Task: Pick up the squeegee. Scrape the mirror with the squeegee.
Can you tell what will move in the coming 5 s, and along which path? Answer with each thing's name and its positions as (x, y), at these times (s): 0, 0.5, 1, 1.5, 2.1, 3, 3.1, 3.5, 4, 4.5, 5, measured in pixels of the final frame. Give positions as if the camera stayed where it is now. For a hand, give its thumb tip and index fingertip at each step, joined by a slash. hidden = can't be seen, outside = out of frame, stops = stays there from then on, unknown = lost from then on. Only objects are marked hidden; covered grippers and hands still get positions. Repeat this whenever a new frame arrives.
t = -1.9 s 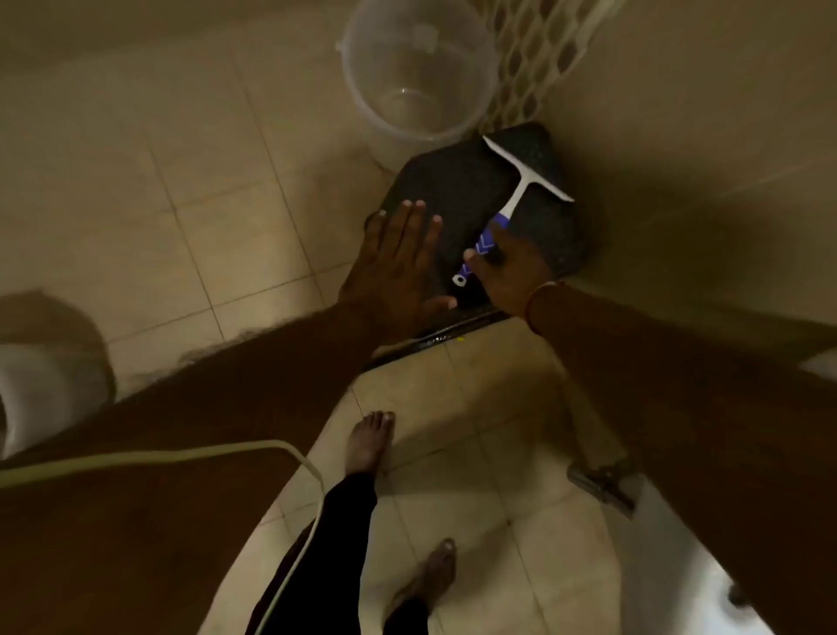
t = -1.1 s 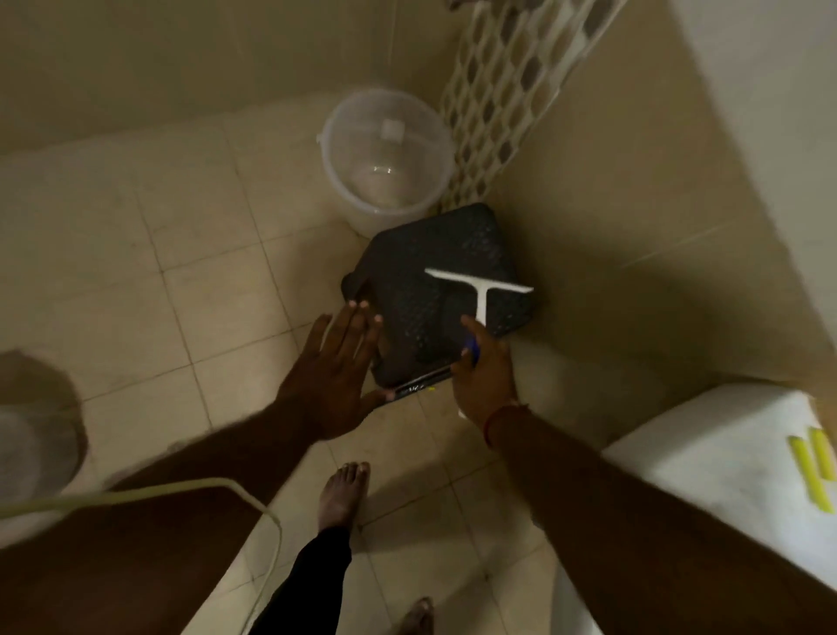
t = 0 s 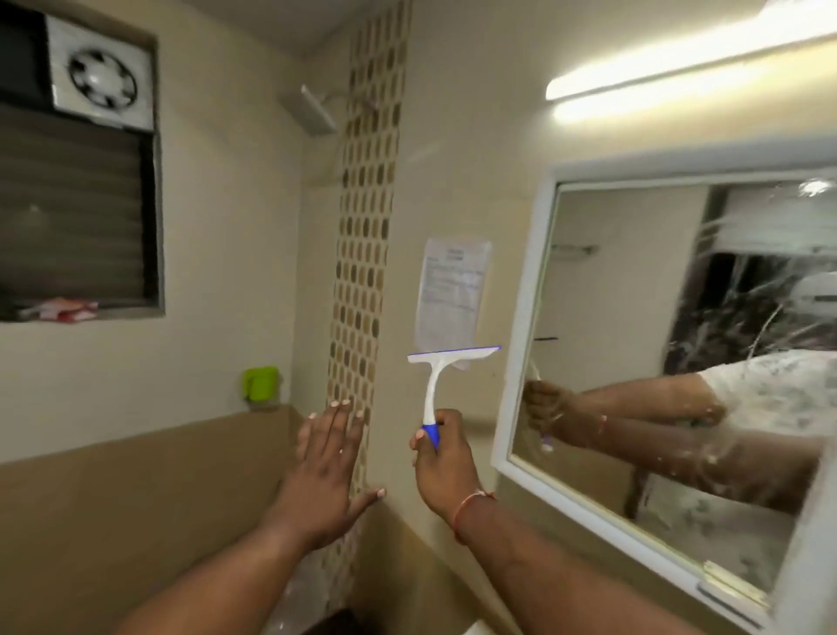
white squeegee with blue handle: (430, 393) (563, 269) (599, 218) (605, 215) (609, 222) (586, 305) (584, 314) (572, 366) (558, 433) (552, 464) (543, 499)
left hand: (382, 489)/(356, 418) (502, 385)/(479, 298) (535, 294)/(549, 188) (523, 293)/(543, 199) (523, 339)/(535, 236) (506, 402)/(522, 310) (504, 412)/(519, 320) (497, 445)/(512, 355) (485, 497)/(503, 404) (480, 523)/(501, 433) (475, 540)/(498, 448)
right hand: (421, 435)/(425, 426) (546, 292)/(539, 291) (577, 232)/(569, 224) (593, 218)/(577, 226) (592, 226)/(573, 242) (571, 316)/(556, 329) (571, 325)/(555, 338) (557, 381)/(547, 385) (542, 453)/(528, 461) (536, 484)/(528, 483) (524, 514)/(517, 517)

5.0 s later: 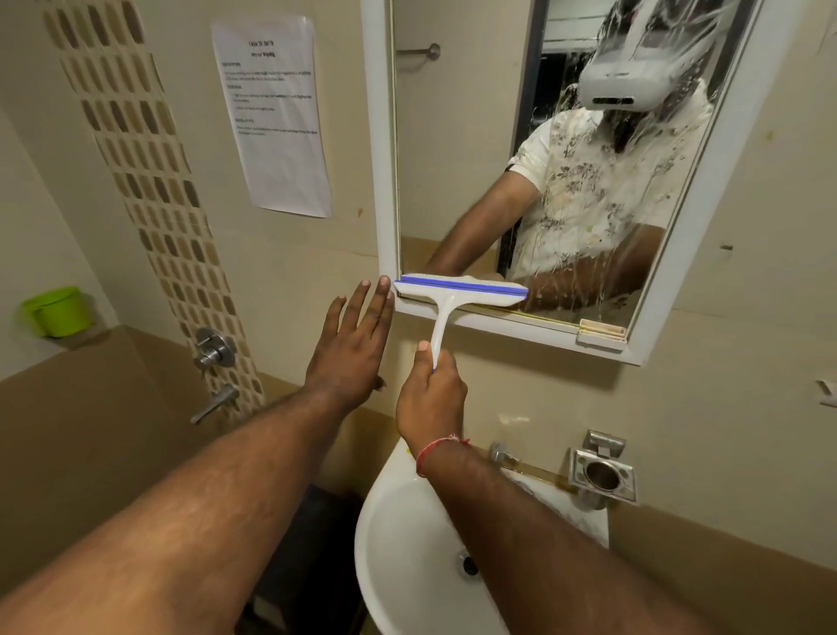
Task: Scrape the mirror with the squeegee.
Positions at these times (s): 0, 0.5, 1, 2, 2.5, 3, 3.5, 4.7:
white squeegee with blue handle: (441, 323) (439, 333) (449, 307) outside outside outside outside (579, 205)
left hand: (385, 384)/(385, 291) (388, 390)/(387, 299) (366, 382)/(375, 271) (406, 68)/outside (408, 51)/outside (409, 54)/outside (364, 214)/(354, 30) (382, 341)/(385, 205)
right hand: (427, 343)/(420, 349) (425, 350)/(419, 354) (440, 321)/(419, 333) outside outside outside outside (571, 218)/(528, 270)

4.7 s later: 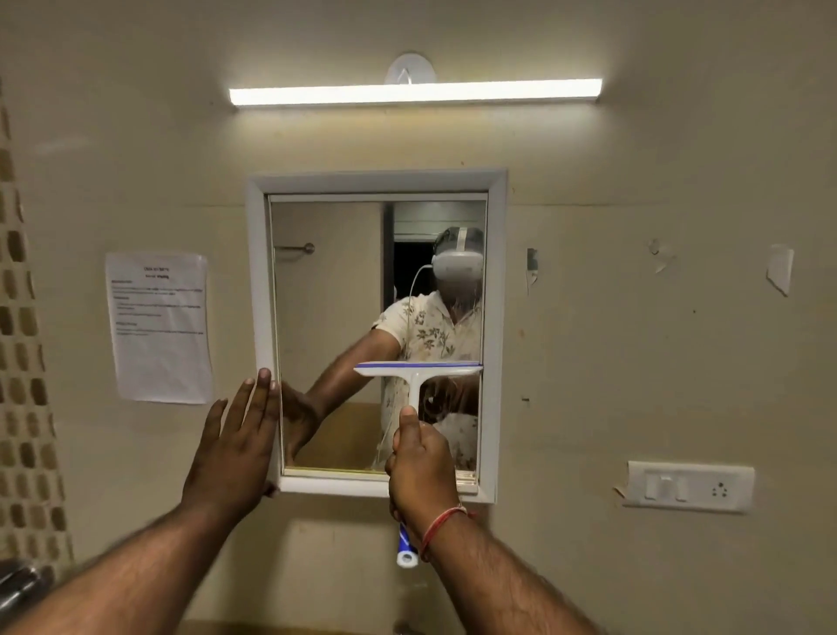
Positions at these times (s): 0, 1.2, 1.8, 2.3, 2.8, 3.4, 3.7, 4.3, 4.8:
white squeegee with blue handle: (415, 394) (408, 513) (390, 453) (315, 281) (310, 253) (297, 259) (311, 259) (353, 260) (393, 259)
left hand: (263, 532)/(268, 398) (278, 582)/(270, 462) (272, 513)/(264, 396) (258, 289)/(240, 172) (272, 280)/(251, 158) (269, 286)/(253, 155) stops
right hand: (410, 404)/(388, 445) (400, 531)/(376, 567) (392, 458)/(387, 471) (318, 296)/(293, 265) (299, 257)/(271, 242) (301, 262)/(276, 249) (315, 260)/(283, 245) (361, 261)/(329, 242) (395, 271)/(374, 240)

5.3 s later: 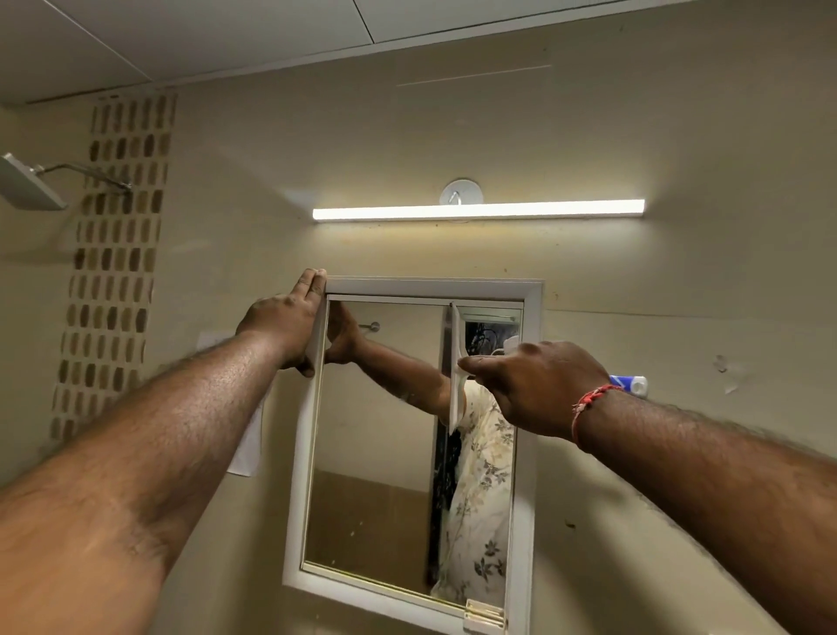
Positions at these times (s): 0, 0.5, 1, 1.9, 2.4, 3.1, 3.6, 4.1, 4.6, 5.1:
white squeegee with blue handle: (473, 363) (508, 368) (524, 373) (416, 391) (344, 401) (341, 401) (356, 414) (397, 413) (458, 421) (495, 432)
left hand: (313, 377)/(318, 262) (305, 372)/(316, 262) (306, 375)/(314, 263) (297, 410)/(310, 303) (303, 422)/(311, 323) (303, 422)/(315, 333) (301, 423)/(314, 335) (299, 422)/(310, 345) (296, 428)/(310, 348) (306, 451)/(307, 353)
right hand: (471, 380)/(455, 348) (506, 372)/(486, 342) (531, 370)/(510, 348) (417, 414)/(393, 381) (341, 413)/(320, 385) (335, 416)/(322, 394) (352, 428)/(333, 397) (399, 428)/(383, 410) (456, 439)/(436, 408) (500, 446)/(482, 411)

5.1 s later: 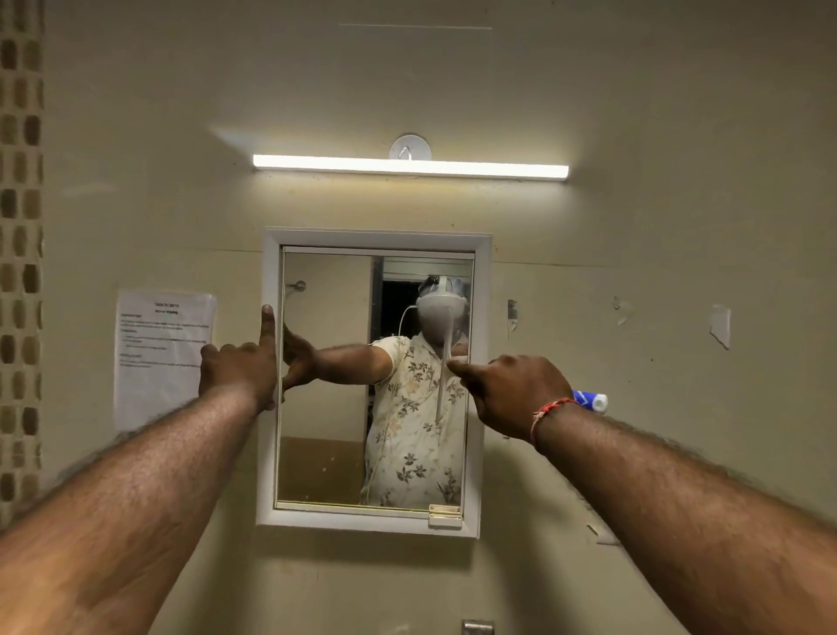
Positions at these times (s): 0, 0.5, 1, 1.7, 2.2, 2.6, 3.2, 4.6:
white squeegee with blue handle: (459, 363) (468, 374) (470, 381) (304, 442) (295, 449) (302, 451) (361, 455) (465, 468)
left hand: (273, 400)/(270, 305) (277, 404)/(265, 309) (267, 412)/(267, 317) (264, 427)/(265, 336) (264, 424)/(265, 341) (265, 429)/(265, 348) (272, 432)/(264, 356) (269, 506)/(264, 408)
right hand: (465, 373)/(447, 347) (481, 382)/(462, 352) (484, 387)/(465, 358) (311, 463)/(288, 431) (304, 466)/(281, 434) (312, 469)/(285, 436) (367, 475)/(344, 438) (483, 496)/(457, 448)

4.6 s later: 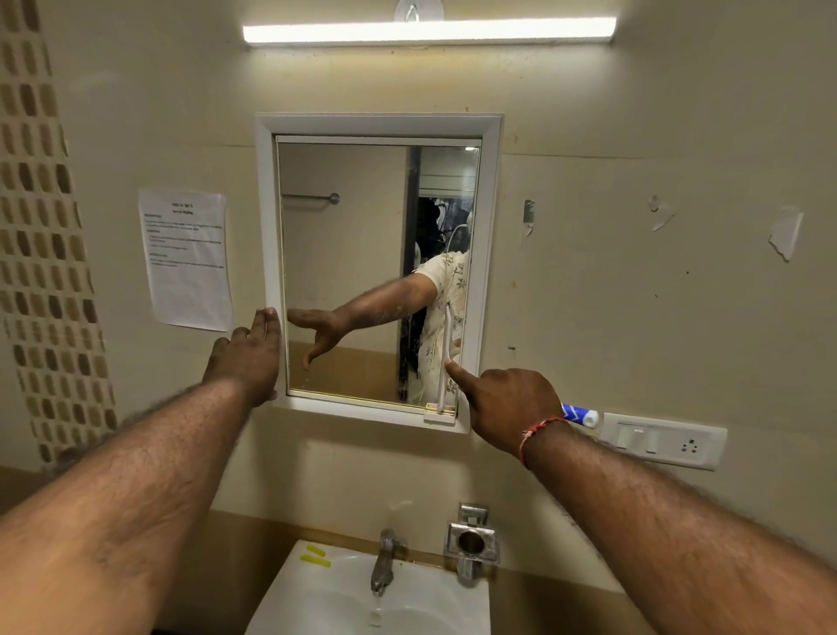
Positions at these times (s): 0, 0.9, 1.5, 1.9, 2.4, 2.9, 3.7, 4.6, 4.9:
white squeegee with blue handle: (455, 368) (408, 274) (305, 211) (271, 170) (333, 196) (331, 164) (322, 201) (320, 354) (321, 391)
left hand: (276, 390)/(266, 302) (252, 308)/(245, 200) (252, 224)/(239, 107) (256, 193)/(249, 97) (263, 211)/(252, 94) (262, 201)/(246, 86) (262, 231)/(247, 102) (268, 345)/(250, 234) (269, 369)/(255, 272)
right hand: (471, 394)/(449, 350) (414, 299)/(401, 264) (302, 228)/(291, 196) (274, 186)/(266, 147) (322, 201)/(325, 197) (313, 165)/(320, 181) (302, 201)/(319, 208) (311, 352)/(306, 367) (313, 390)/(311, 403)

